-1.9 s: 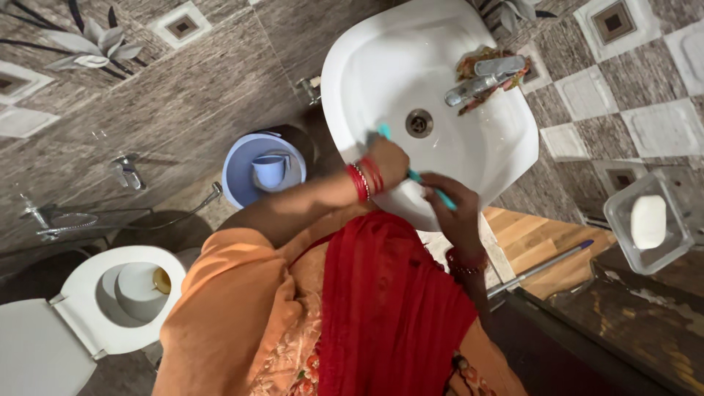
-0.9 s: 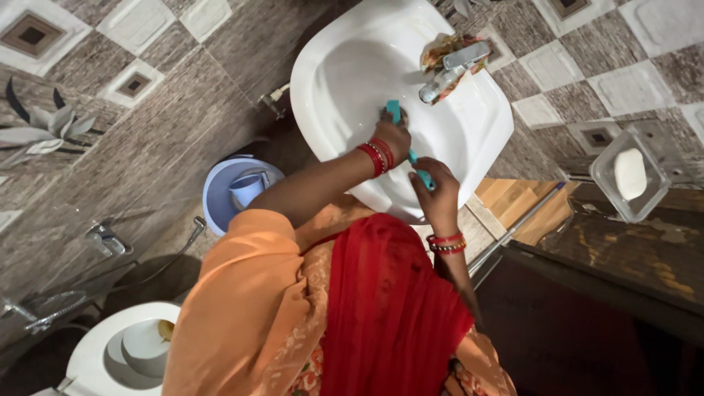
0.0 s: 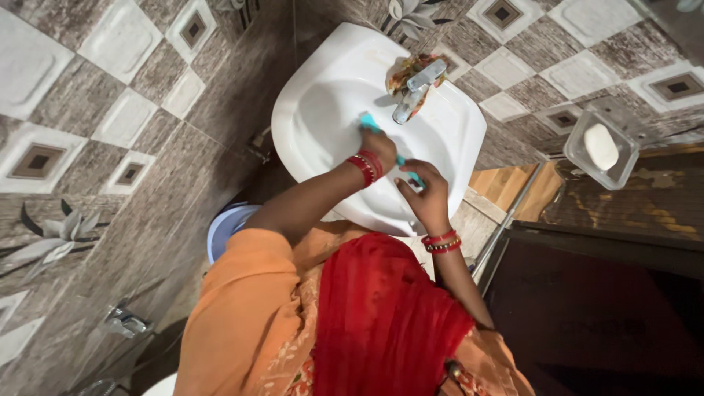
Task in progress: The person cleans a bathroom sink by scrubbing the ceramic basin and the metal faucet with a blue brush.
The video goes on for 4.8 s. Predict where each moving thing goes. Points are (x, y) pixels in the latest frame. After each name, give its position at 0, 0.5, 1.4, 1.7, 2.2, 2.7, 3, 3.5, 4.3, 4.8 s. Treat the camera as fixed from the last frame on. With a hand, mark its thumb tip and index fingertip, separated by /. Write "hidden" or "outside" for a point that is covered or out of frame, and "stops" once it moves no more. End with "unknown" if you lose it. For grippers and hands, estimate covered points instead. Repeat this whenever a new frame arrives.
blue scrub brush: (393, 153) (377, 140) (374, 152) (332, 163) (386, 207) (352, 150) (315, 160) (379, 189) (331, 154) (391, 193)
left hand: (387, 153)/(384, 146) (379, 144)/(373, 137) (375, 164)/(363, 157) (335, 175)/(319, 172) (379, 214)/(372, 203) (351, 156)/(347, 145) (315, 171)/(308, 167) (375, 193)/(367, 191) (328, 165)/(318, 162) (389, 201)/(377, 196)
right hand: (397, 180)/(401, 167) (389, 167)/(390, 155) (385, 165)/(387, 158) (345, 175)/(346, 172) (389, 220)/(392, 215) (355, 164)/(356, 160) (323, 179)/(325, 176) (391, 205)/(392, 200) (347, 164)/(347, 163) (402, 207)/(403, 202)

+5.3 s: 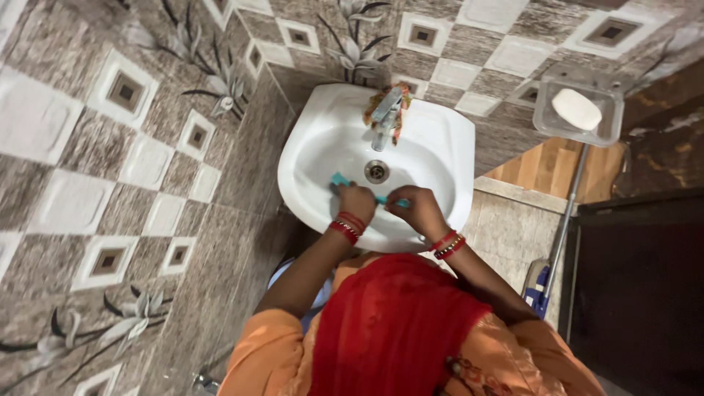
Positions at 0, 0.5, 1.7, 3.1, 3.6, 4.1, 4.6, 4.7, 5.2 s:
blue scrub brush: (372, 195) (383, 217) (366, 210) (392, 199) (408, 177) (364, 202) (439, 210) (432, 201) (357, 199)
left hand: (370, 200)/(365, 202) (387, 226)/(378, 224) (374, 217)/(364, 218) (392, 209)/(394, 207) (408, 179)/(406, 168) (371, 211)/(361, 210) (440, 219)/(433, 218) (432, 210)/(426, 210) (358, 207)/(352, 210)
right hand: (387, 208)/(388, 201) (394, 229)/(395, 225) (377, 223)/(381, 216) (398, 225)/(396, 218) (421, 208)/(424, 182) (390, 229)/(385, 210) (456, 230)/(452, 216) (450, 217)/(445, 206) (380, 212)/(367, 208)

